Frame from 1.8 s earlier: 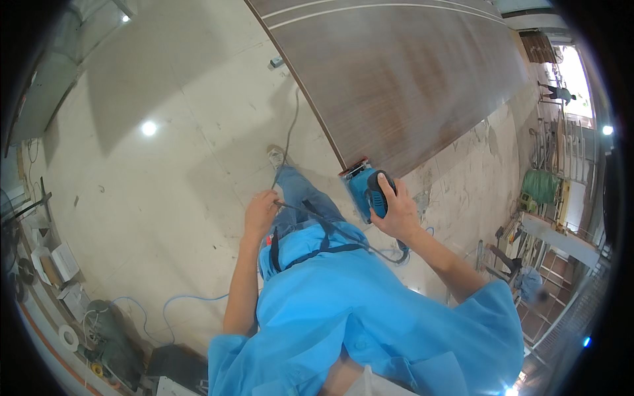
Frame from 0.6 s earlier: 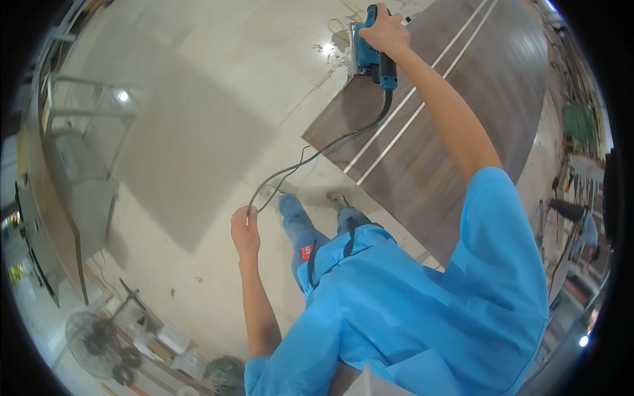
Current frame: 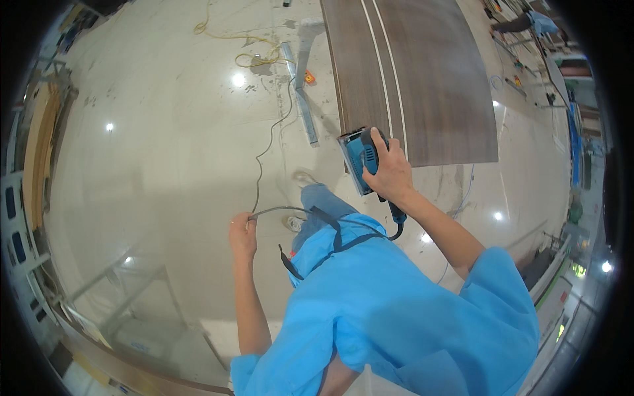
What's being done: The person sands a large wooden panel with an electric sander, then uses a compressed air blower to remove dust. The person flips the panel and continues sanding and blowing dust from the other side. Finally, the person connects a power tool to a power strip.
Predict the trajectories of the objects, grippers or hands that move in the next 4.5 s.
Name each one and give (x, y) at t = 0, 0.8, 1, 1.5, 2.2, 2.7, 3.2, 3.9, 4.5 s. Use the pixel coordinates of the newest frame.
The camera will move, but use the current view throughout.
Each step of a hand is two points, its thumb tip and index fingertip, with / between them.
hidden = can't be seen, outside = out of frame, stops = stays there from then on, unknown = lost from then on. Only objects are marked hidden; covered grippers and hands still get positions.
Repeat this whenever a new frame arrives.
blue electric sander: (365, 160) (346, 20) (351, 51) (364, 171) outside outside (341, 12) outside outside
black power cord: (282, 208) (270, 83) (273, 97) (297, 190) (269, 19) (273, 2) (253, 18) outside outside
left hand: (255, 219)/(252, 216) (223, 110)/(220, 113) (221, 99)/(218, 101) (257, 156)/(257, 152) (226, 18)/(227, 23) (241, 3)/(240, 7) (233, 9)/(234, 6) outside outside
right hand: (368, 167)/(374, 127) outside (350, 39)/(365, 13) (364, 185)/(389, 153) outside outside (345, 18)/outside outside outside

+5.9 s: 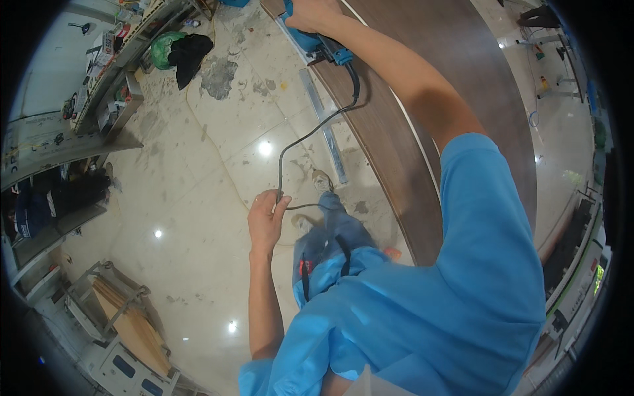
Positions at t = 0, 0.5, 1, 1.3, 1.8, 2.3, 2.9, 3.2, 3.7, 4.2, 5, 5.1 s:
blue electric sander: (315, 40) (378, 173) (382, 187) (334, 92) outside (301, 31) (409, 198) (368, 116) outside outside outside outside
black power cord: (295, 143) (328, 205) (350, 222) (309, 162) (249, 93) (259, 80) (298, 200) (302, 160) (246, 41) (230, 6) outside outside
left hand: (286, 198)/(280, 198) (295, 218)/(289, 216) (305, 225)/(302, 222) (271, 189)/(268, 189) (231, 133)/(240, 148) (213, 93)/(212, 109) (253, 163)/(252, 161) (255, 150)/(255, 148) (206, 51)/(205, 62) (201, 20)/(200, 29) outside outside
right hand: (290, 19)/outside (384, 184)/(382, 143) (392, 200)/(393, 161) (339, 91)/(333, 47) outside (303, 30)/outside (408, 206)/(442, 183) (372, 136)/(387, 91) (269, 12)/outside outside outside outside

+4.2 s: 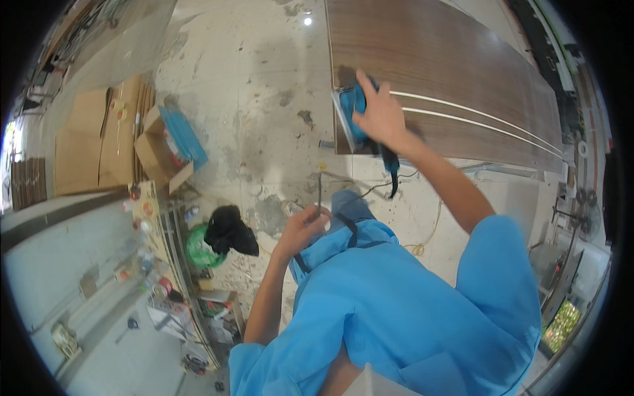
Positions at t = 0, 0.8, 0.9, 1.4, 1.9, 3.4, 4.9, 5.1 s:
blue electric sander: (355, 117) outside outside outside outside (385, 20) (461, 113) (471, 129)
black power cord: (320, 183) (329, 44) (335, 37) (339, 42) (325, 46) (334, 86) (444, 165) (457, 175)
left hand: (326, 218)/(328, 222) (388, 123)/(388, 143) (385, 108)/(382, 132) (369, 96)/(357, 121) (333, 95)/(340, 121) (334, 137)/(335, 153) (440, 142)/(434, 131) (453, 153)/(455, 141)
right hand: (359, 113)/(360, 74) outside outside outside outside (388, 18)/outside (445, 109)/(472, 108) (458, 121)/(482, 125)

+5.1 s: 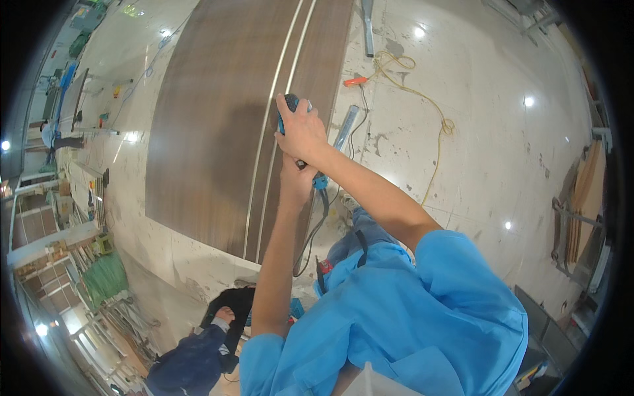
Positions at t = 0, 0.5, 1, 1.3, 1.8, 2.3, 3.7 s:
blue electric sander: (289, 119) (321, 116) (325, 28) (329, 45) (307, 186) (329, 91) (295, 288)
left hand: (315, 159)/(305, 143) (324, 122)/(310, 114) (334, 33)/(317, 33) (339, 53)/(319, 51) (320, 195)/(304, 186) (339, 106)/(326, 102) (312, 304)/(304, 302)
right hand: (280, 137)/(285, 98) (301, 89)/(314, 65) (304, 6)/outside (308, 22)/(315, 14) (286, 162)/(292, 145) (308, 66)/(316, 59) (276, 300)/(273, 282)

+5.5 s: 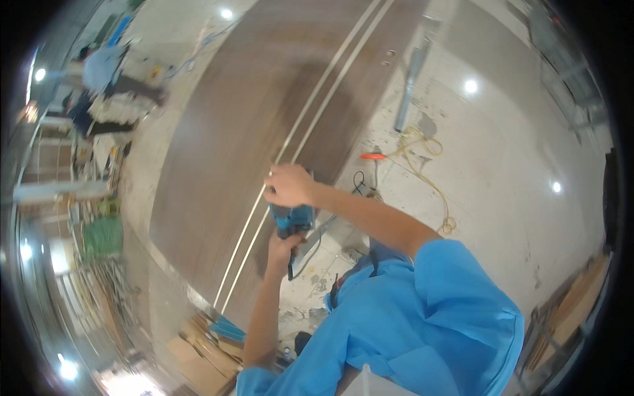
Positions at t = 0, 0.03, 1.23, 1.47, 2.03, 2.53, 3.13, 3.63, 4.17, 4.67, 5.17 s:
blue electric sander: (292, 216) (289, 226) (288, 257) (264, 264) (256, 273) (274, 260) (409, 214) (345, 172) (337, 169) stops
left hand: (301, 230)/(298, 227) (298, 241)/(296, 239) (309, 257)/(310, 256) (296, 264)/(298, 264) (277, 270)/(283, 269) (286, 262)/(305, 253) (308, 212)/(296, 191) (306, 218)/(278, 185) unknown
right hand: (267, 194)/(273, 187) (263, 208)/(269, 200) (264, 249)/(258, 226) (265, 268)/(252, 242) (279, 274)/(276, 251) (301, 278)/(308, 260) (410, 236)/(415, 237) (345, 186)/(348, 186) (343, 196)/(342, 191) (422, 241)/(422, 240) (484, 177)/(482, 179)

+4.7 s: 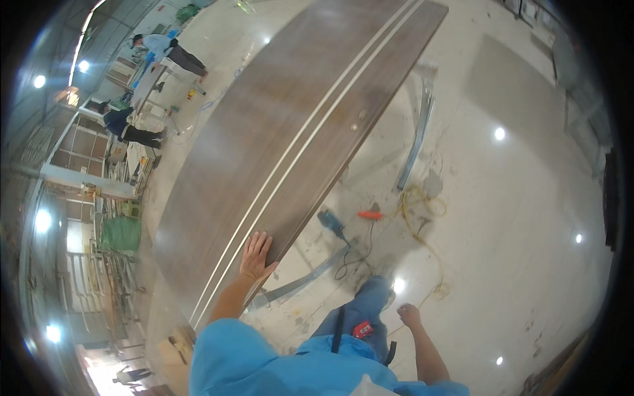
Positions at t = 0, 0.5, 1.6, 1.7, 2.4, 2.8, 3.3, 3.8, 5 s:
left hand: (277, 264)/(267, 239) (285, 265)/(263, 242) (462, 59)/(459, 60) (448, 45)/(446, 46) outside (366, 7)/(357, 7) (366, 6)/(357, 8) (445, 24)/(446, 28) (535, 78)/(531, 79)
right hand: (398, 310)/(400, 308) (481, 247)/(478, 249) unknown

